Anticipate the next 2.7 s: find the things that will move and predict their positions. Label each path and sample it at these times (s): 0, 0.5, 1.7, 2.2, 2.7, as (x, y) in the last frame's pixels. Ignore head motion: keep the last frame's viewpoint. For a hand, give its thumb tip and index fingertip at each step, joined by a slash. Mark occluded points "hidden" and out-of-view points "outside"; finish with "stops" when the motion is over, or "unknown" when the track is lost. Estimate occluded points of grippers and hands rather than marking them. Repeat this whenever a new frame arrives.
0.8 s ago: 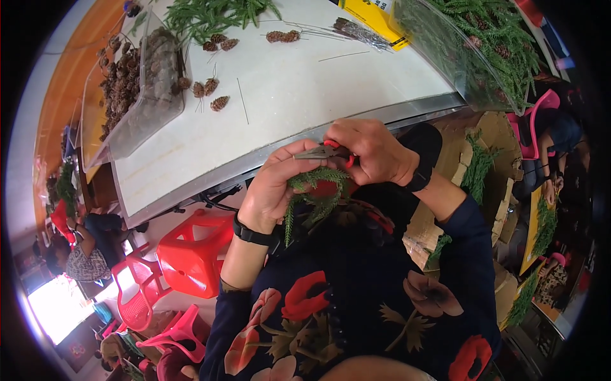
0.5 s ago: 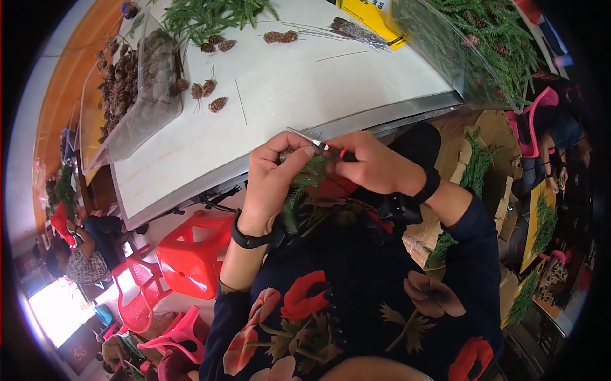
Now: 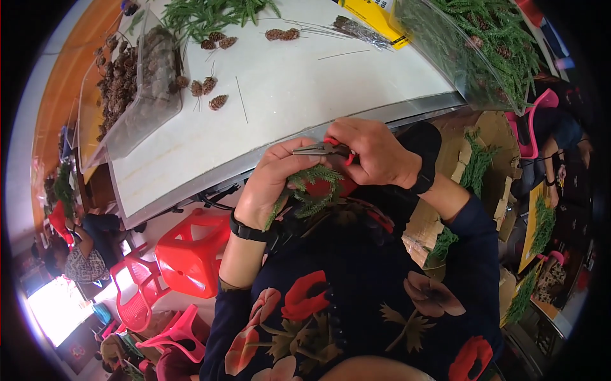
red-handled needle-nose pliers: (333, 150) (324, 140) (329, 148) (323, 122) (322, 147)
green pine sprig with wire: (309, 185) (303, 169) (274, 176) (271, 162) (277, 172)
left hand: (315, 161)/(323, 149) (307, 145)/(306, 142) (303, 144)/(301, 142) (278, 139)/(275, 140) (274, 141)/(277, 141)
right hand: (332, 158)/(335, 143) (333, 162)/(323, 144) (329, 174)/(329, 170) (326, 152)/(320, 144) (334, 168)/(329, 159)

